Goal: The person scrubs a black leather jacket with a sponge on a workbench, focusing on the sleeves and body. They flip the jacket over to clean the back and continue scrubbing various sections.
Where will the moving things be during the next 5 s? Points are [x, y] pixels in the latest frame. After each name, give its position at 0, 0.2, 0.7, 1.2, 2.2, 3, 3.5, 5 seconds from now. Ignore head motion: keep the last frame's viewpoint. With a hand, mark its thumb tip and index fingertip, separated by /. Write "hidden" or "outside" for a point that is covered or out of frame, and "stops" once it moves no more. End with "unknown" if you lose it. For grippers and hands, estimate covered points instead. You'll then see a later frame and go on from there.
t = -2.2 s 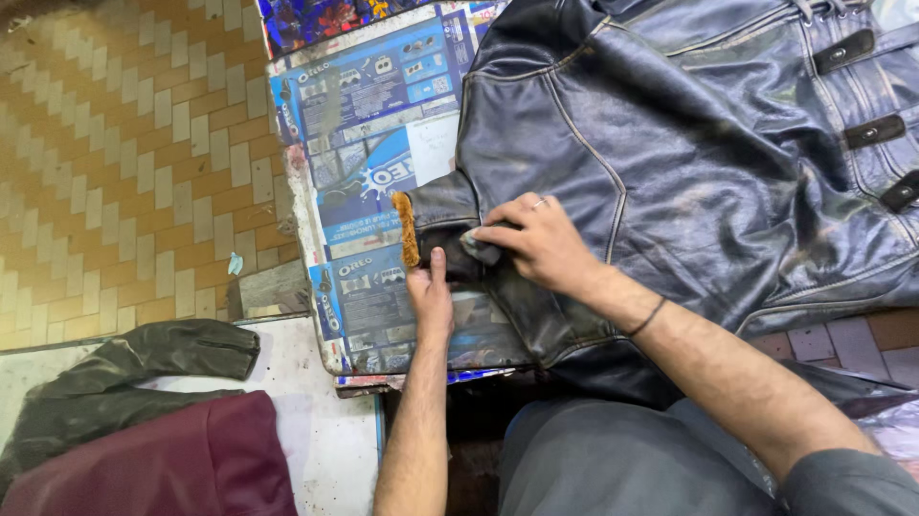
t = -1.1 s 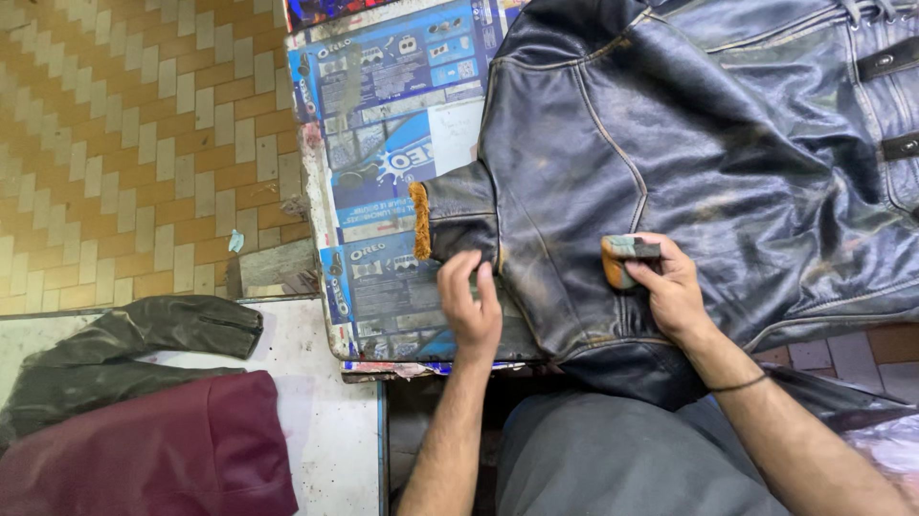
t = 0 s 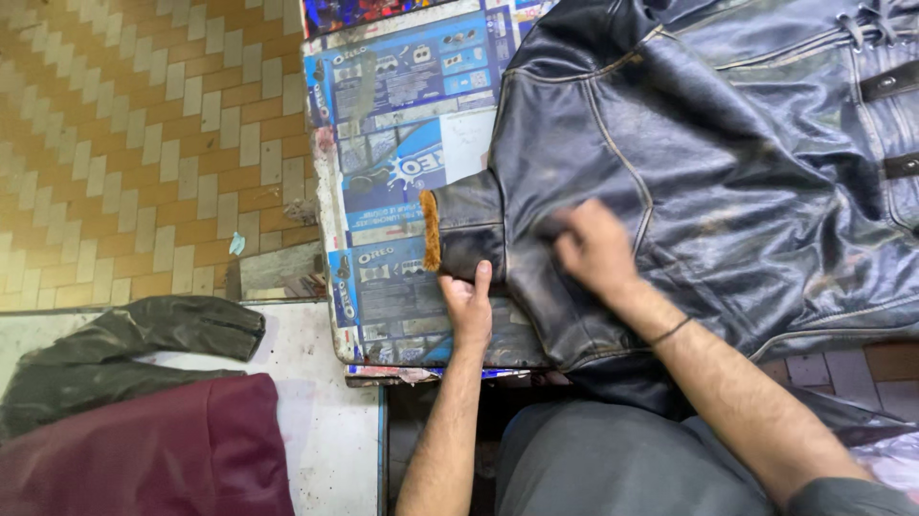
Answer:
orange and grey sponge: [553, 228] [542, 259] [608, 186] [548, 156] [527, 107] [516, 89] [514, 175] [528, 200]
left hand: [484, 263]/[460, 248] [482, 266]/[453, 249] [453, 210]/[430, 167] [446, 223]/[417, 182] [455, 215]/[447, 212] [455, 228]/[445, 224] [457, 229]/[447, 223] [435, 223]/[419, 205]
right hand: [559, 234]/[553, 214] [572, 257]/[566, 233] [596, 214]/[590, 189] [557, 174]/[543, 149] [548, 123]/[514, 115] [527, 98]/[501, 96] [555, 166]/[515, 161] [559, 189]/[537, 181]

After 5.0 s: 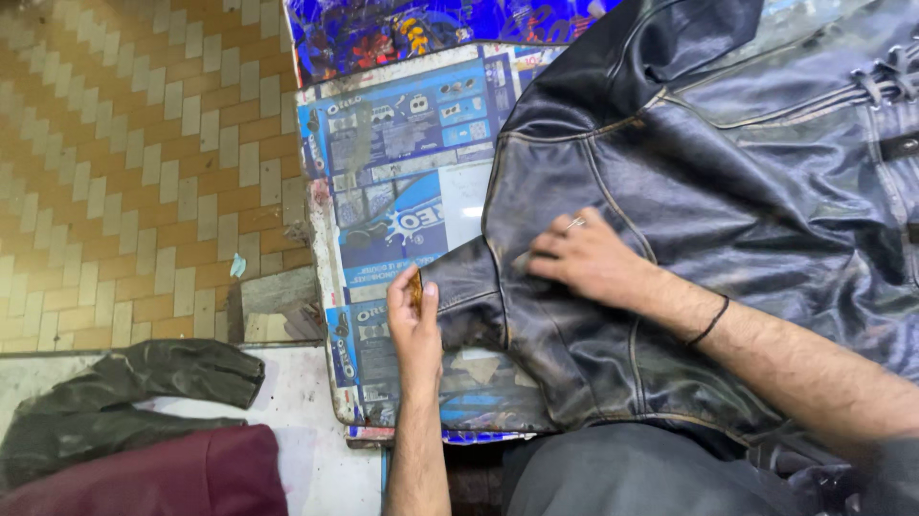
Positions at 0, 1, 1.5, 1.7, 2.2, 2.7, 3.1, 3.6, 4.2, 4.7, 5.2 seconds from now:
black leather jacket: [714, 244] [734, 249] [734, 249] [734, 249] [734, 249] [734, 249] [734, 249] [734, 249] [702, 251] [678, 252] [675, 232]
orange and grey sponge: [528, 264] [741, 356] [831, 348] [864, 348] outside outside outside outside outside outside [910, 288]
left hand: [432, 285]/[417, 265] [746, 388]/[716, 364] [829, 380]/[786, 334] [858, 378]/[832, 336] [814, 344]/[806, 303] [807, 334]/[797, 299] [808, 226]/[797, 204] [636, 69]/[630, 56] [618, 77]/[529, 76] [550, 107]/[488, 104] [528, 62]/[513, 69]
right hand: [560, 253]/[537, 244] [752, 369]/[764, 339] [876, 341]/[846, 316] [916, 333]/[855, 324] outside outside outside outside outside outside outside/[900, 257]

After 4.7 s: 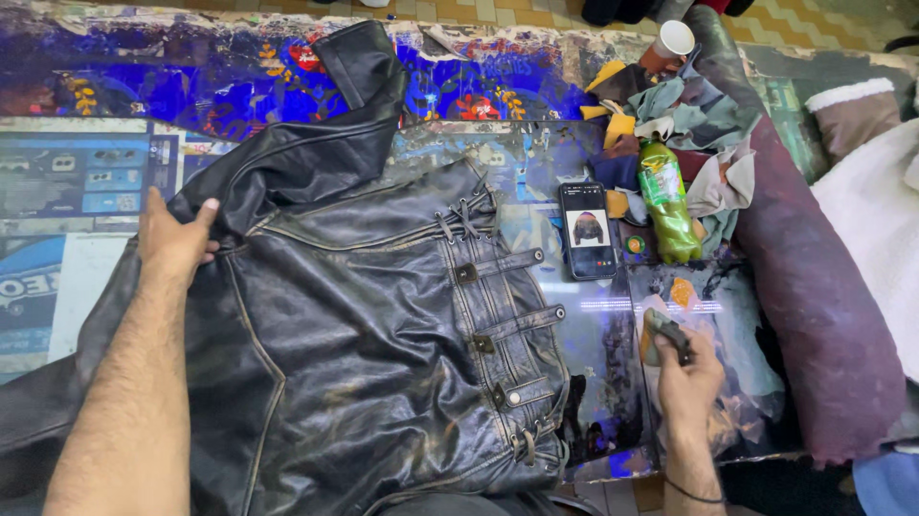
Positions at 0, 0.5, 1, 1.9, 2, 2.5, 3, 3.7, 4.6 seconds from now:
black leather jacket: [339, 358] [333, 339] [350, 331] [346, 337] [342, 328] [369, 338] [368, 335] [354, 341] [346, 345]
orange and grey sponge: [663, 337] [465, 405] [478, 390] [275, 356] [252, 317] [223, 227] [208, 311] [215, 324] [173, 284]
left hand: [211, 205]/[148, 188] [178, 160]/[159, 162] [398, 425]/[377, 372] [22, 368]/outside [43, 369]/[12, 318] [60, 389]/[44, 343] [57, 384]/[33, 340] [37, 389]/[14, 337] [4, 389]/outside
right hand: [663, 338]/[667, 327] [469, 400]/[465, 379] [489, 385]/[478, 372] [276, 355]/[286, 334] [242, 322]/[260, 304] [211, 236]/[227, 224] [199, 319]/[209, 299] [206, 335]/[221, 314] [179, 308]/[181, 277]

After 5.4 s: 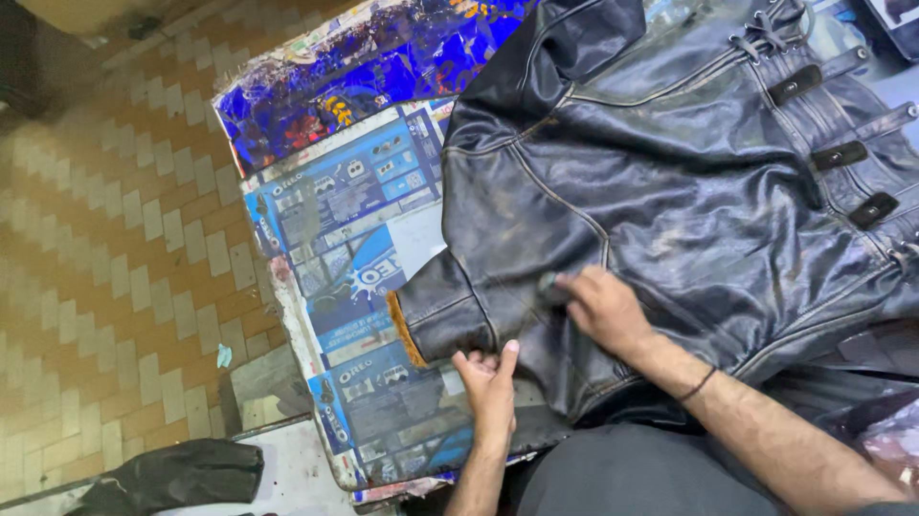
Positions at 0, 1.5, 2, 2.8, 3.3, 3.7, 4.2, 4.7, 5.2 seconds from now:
black leather jacket: [665, 215] [657, 236] [666, 227] [669, 230] [662, 221] stops
orange and grey sponge: [553, 288] [574, 393] [551, 300] [588, 377] [584, 349] [654, 253] [690, 270] [680, 265] [629, 282]
left hand: [511, 348]/[473, 339] [600, 425]/[537, 382] [602, 426]/[526, 386] [602, 421]/[534, 379] [601, 406]/[553, 364] [556, 383]/[506, 354] [564, 366]/[519, 323] [559, 362]/[512, 318] [562, 374]/[513, 326]
right hand: [566, 308]/[552, 284] [601, 380]/[573, 387] [578, 305]/[545, 296] [605, 366]/[575, 353] [606, 335]/[589, 314] [660, 263]/[656, 244] [700, 264]/[693, 246] [684, 262]/[679, 245] [622, 282]/[629, 266]

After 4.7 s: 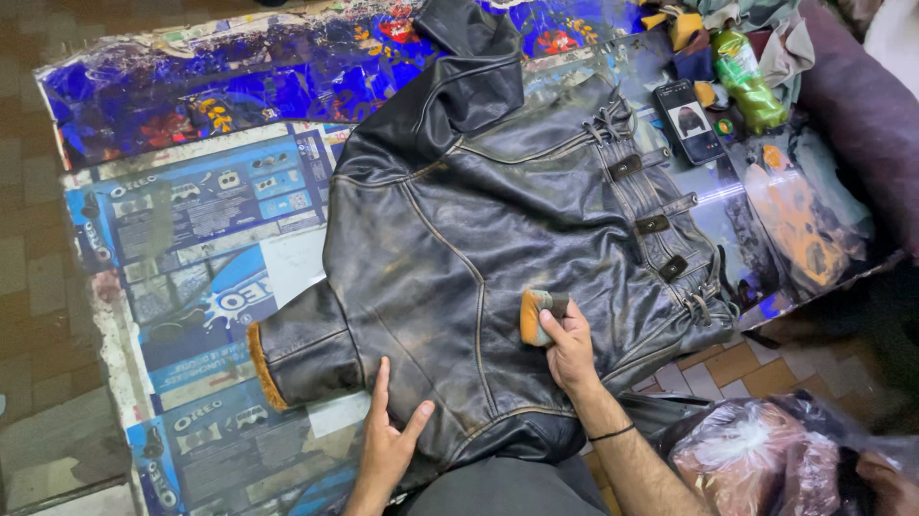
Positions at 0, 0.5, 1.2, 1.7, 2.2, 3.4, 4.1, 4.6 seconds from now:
orange and grey sponge: [540, 315] [498, 328] [452, 345] [485, 266] [466, 226] [430, 406] [393, 184] [393, 218]
left hand: [429, 407]/[384, 361] [430, 419]/[384, 369] [428, 423]/[379, 375] [427, 432]/[370, 385] [399, 430]/[343, 404] [451, 462]/[416, 409] stops
right hand: [543, 313]/[540, 297] [492, 328]/[499, 313] [466, 350]/[459, 321] [494, 282]/[473, 266] [474, 245]/[455, 235] [460, 401]/[430, 401] [404, 191]/[395, 181] [395, 227]/[397, 207]

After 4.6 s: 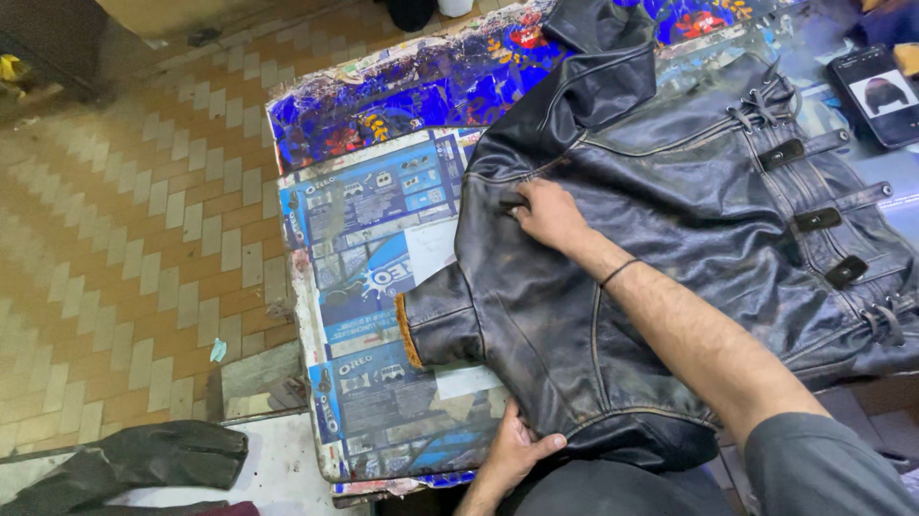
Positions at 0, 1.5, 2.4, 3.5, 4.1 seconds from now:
black leather jacket: [655, 262] [636, 265] [649, 263] [649, 285] [645, 281]
orange and grey sponge: [514, 205] [851, 316] [850, 393] stops
left hand: [561, 441]/[537, 387] [509, 397]/[448, 376] [524, 405]/[462, 403] [529, 415]/[468, 416] [501, 416]/[461, 406]
right hand: [515, 213]/[518, 195] [861, 310]/[853, 290] [863, 398]/[854, 373] [860, 395]/[851, 373] [858, 387]/[852, 368]

